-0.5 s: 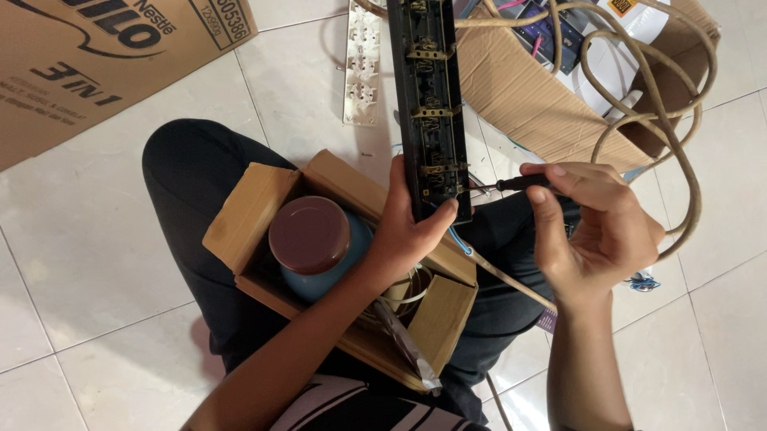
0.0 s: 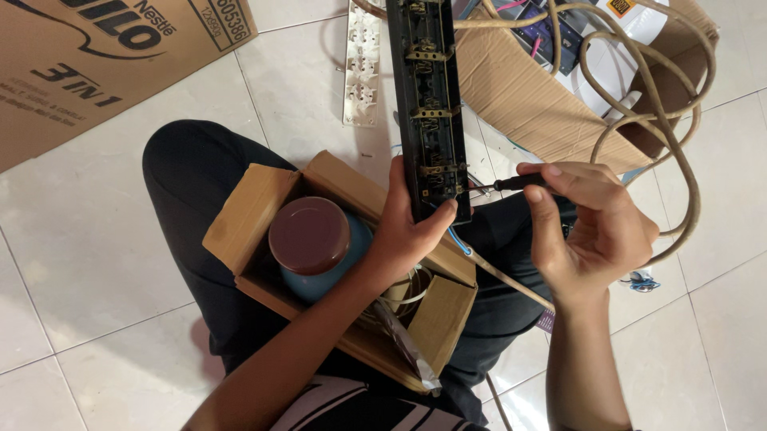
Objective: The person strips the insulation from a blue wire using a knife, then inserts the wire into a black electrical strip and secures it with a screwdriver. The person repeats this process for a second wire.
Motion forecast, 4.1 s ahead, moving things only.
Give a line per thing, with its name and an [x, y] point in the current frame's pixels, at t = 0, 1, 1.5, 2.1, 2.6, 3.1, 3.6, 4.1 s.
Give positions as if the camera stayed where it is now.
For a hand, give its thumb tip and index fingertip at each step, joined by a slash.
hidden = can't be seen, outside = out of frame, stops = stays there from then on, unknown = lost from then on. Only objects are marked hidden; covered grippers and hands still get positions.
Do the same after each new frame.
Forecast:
right hand: [536, 179]/[554, 182] [513, 180]/[544, 184] [523, 187]/[544, 183] [509, 181]/[540, 172] [525, 177]/[536, 169] [518, 178]/[534, 171] [504, 175]/[536, 179] [497, 174]/[535, 179]

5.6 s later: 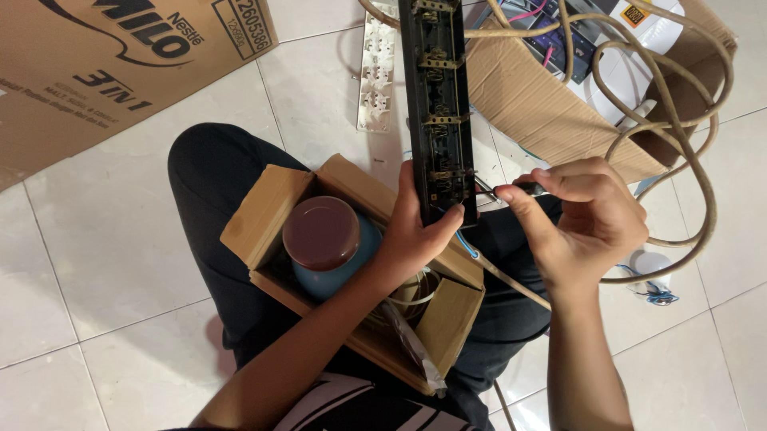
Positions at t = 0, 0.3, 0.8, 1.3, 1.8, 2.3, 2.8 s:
right hand: [508, 182]/[544, 179] [512, 188]/[523, 168] [508, 185]/[552, 176] [520, 182]/[545, 191] [525, 184]/[548, 187] [522, 188]/[542, 187] [515, 186]/[537, 187]

